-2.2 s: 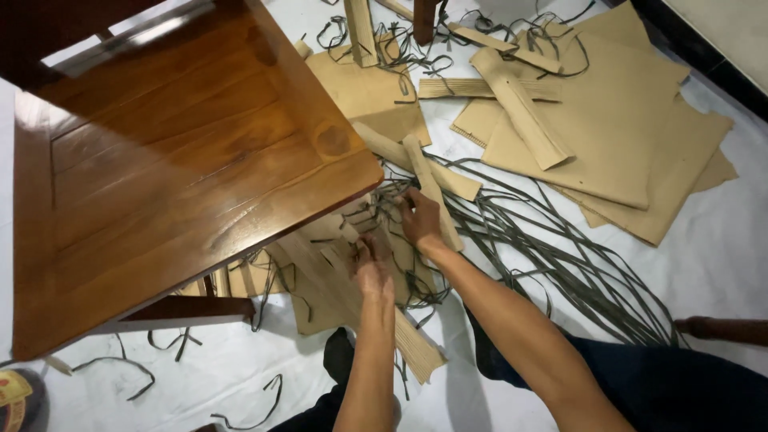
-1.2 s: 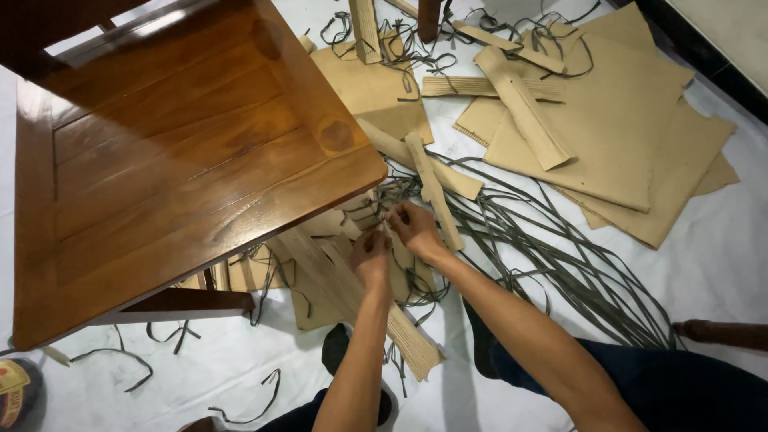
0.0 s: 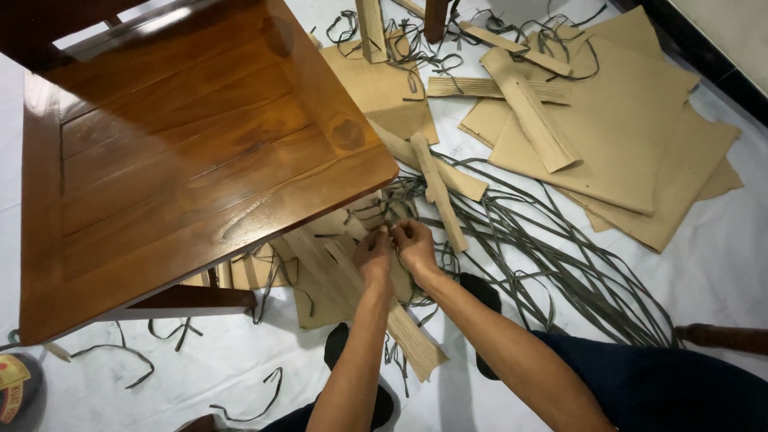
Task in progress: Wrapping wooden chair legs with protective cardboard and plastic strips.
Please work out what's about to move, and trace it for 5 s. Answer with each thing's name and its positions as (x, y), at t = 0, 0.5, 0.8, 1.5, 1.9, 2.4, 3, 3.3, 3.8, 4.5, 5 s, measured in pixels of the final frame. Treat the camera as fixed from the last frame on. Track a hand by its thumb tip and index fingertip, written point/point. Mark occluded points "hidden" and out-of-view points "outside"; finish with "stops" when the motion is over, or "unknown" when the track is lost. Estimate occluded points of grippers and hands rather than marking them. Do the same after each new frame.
long folded cardboard strip: (391, 314) (391, 314) (391, 314) (391, 314) (391, 314) (382, 308) (358, 318) (359, 318) (355, 310) stops
dark plastic strip: hidden hidden hidden hidden hidden (408, 269) (408, 269) (406, 281) (387, 282) (412, 220) (393, 198)
left hand: (383, 223)/(378, 228) (384, 232)/(384, 236) (388, 231)/(387, 231) (377, 231)/(371, 234) (387, 287)/(384, 278) (389, 319)/(377, 309) (356, 330)/(347, 321) (361, 321)/(354, 310) (387, 277)/(387, 279) (341, 231)/(340, 224) (339, 183)/(338, 179)
right hand: (397, 227)/(393, 231) (395, 222)/(393, 229) (394, 221)/(392, 230) (401, 215)/(398, 225) (414, 251)/(415, 249) (413, 285)/(415, 274) (406, 305)/(409, 303) (404, 292)/(405, 289) (393, 289)/(395, 287) (437, 195)/(437, 197) (376, 165)/(371, 162)

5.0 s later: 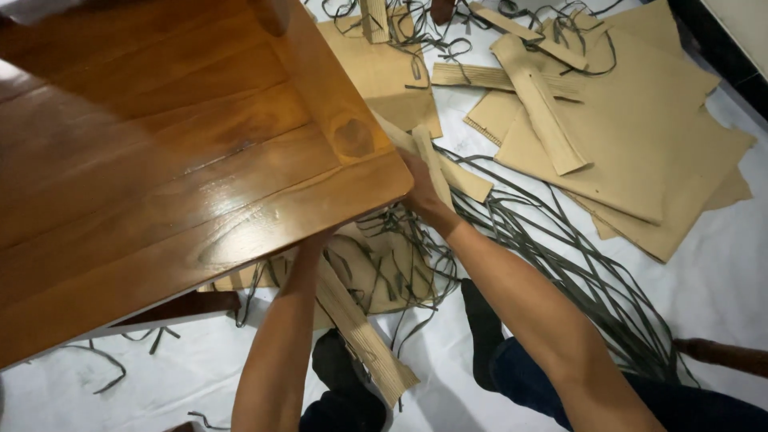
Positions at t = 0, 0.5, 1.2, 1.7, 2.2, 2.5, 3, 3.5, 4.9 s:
dark plastic strip: (402, 209) (403, 208) (389, 254) (385, 255) (393, 252) (395, 252) (394, 246) (390, 247) (390, 241)
left hand: (340, 186)/(338, 180) (349, 194)/(345, 194) (375, 259)/(378, 262) (389, 245)/(380, 245) (391, 243)/(385, 246) (383, 243)/(380, 244) (387, 242)/(387, 247) (386, 240)/(385, 249) (373, 257)/(371, 265)
right hand: (386, 173)/(379, 167) (391, 165)/(390, 156) (401, 262)/(398, 258) (379, 281)/(376, 279) (400, 248)/(394, 252) (406, 247)/(402, 250) (407, 231)/(402, 235) (390, 239)/(385, 244) (405, 240)/(405, 221)

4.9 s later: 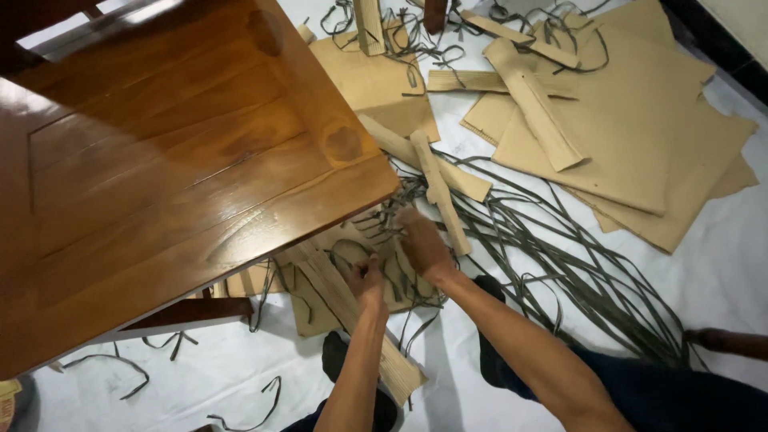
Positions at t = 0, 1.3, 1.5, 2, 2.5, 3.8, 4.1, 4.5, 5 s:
long folded cardboard strip: (353, 318) (353, 318) (353, 318) (353, 318) (353, 318) (353, 318) (353, 318) (353, 318) (346, 339)
left hand: (376, 257)/(373, 265) (386, 249)/(385, 251) (389, 247)/(385, 244) (390, 236)/(385, 242) (392, 235)/(386, 243) (385, 242)/(385, 244) (380, 243)/(379, 244) (370, 269)/(367, 266) (375, 342)/(361, 326)
right hand: (403, 239)/(402, 220) (397, 229)/(398, 231) (398, 228)/(400, 230) (399, 243)/(398, 248) (398, 241)/(398, 245) (395, 230)/(392, 237) (399, 223)/(397, 230) (412, 239)/(411, 243) (381, 302)/(375, 290)

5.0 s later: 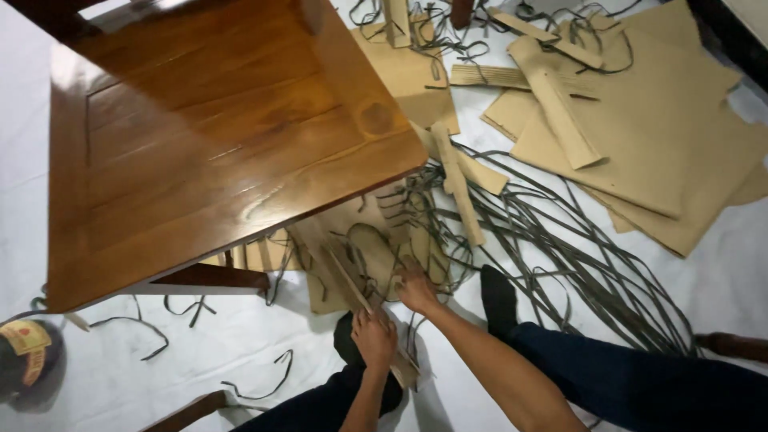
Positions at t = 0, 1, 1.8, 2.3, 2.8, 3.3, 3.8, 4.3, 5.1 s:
dark plastic strip: (370, 234) (430, 250) (409, 219) (408, 220) (404, 238) (400, 238) (428, 218) (406, 231) (405, 242)
left hand: (390, 325)/(376, 309) (429, 263)/(427, 258) (372, 199)/(372, 202) (371, 217)/(373, 220) (391, 253)/(395, 256) (392, 264)/(392, 257) (354, 237)/(358, 230) (358, 226)/(363, 226) (389, 259)/(388, 256)
right hand: (398, 287)/(393, 276) (444, 231)/(431, 235) (421, 198)/(413, 192) (420, 203)/(411, 195) (417, 252)/(417, 255) (409, 254)/(411, 253) (471, 212)/(465, 219) (407, 197)/(408, 187) (423, 261)/(415, 253)

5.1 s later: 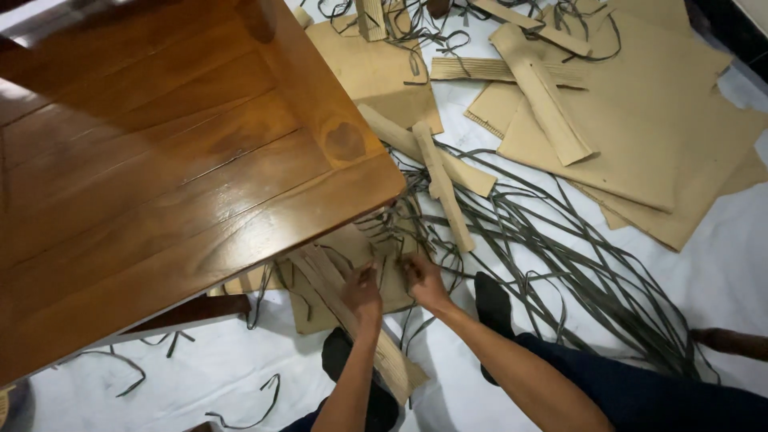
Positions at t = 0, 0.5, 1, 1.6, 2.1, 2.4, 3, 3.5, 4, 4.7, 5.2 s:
left hand: (371, 268)/(371, 265) (373, 281)/(371, 281) (388, 285)/(387, 281) (390, 270)/(389, 271) (384, 256)/(380, 256) (385, 257)/(386, 263) (369, 255)/(375, 256) (361, 256)/(364, 255) (364, 257)/(368, 256) (391, 250)/(386, 254) (394, 249)/(392, 251)
right hand: (407, 269)/(398, 261) (400, 267)/(396, 263) (394, 265)/(392, 268) (393, 267)/(387, 267) (395, 261)/(391, 256) (398, 256)/(399, 258) (410, 234)/(415, 235) (427, 246)/(427, 253) (403, 248)/(401, 244) (404, 235)/(405, 240) (404, 239)/(400, 243)

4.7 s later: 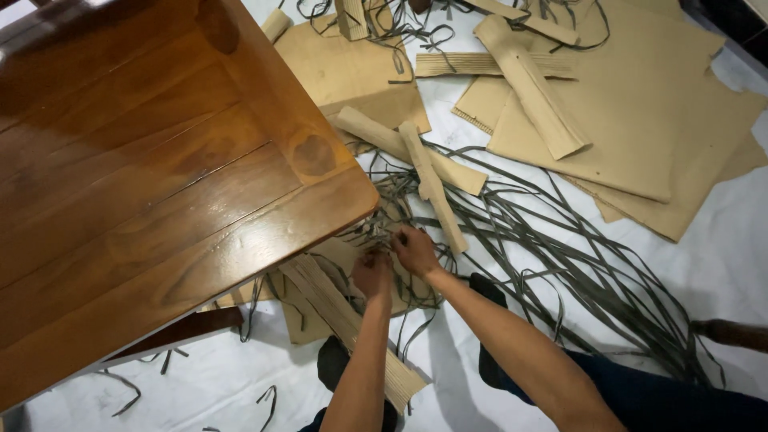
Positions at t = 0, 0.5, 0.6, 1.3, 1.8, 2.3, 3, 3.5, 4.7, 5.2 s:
wooden chair: (136, 180) (136, 180) (136, 180) (136, 180) (136, 180) (136, 180) (136, 180) (136, 180) (146, 153) (145, 153)
left hand: (382, 253)/(377, 257) (385, 252)/(383, 254) (387, 251)/(381, 253) (382, 247)/(379, 254) (379, 245)/(381, 248) (380, 247)/(376, 251) (379, 249)/(377, 248) (378, 251)/(374, 251) outside outside
right hand: (393, 237)/(395, 243) (394, 242)/(390, 246) (394, 242)/(391, 246) (391, 254)/(390, 257) (389, 259)/(387, 263) (394, 248)/(390, 251) (388, 246)/(386, 253) (397, 233)/(396, 244) (369, 168)/(365, 176) (375, 137)/(365, 153)

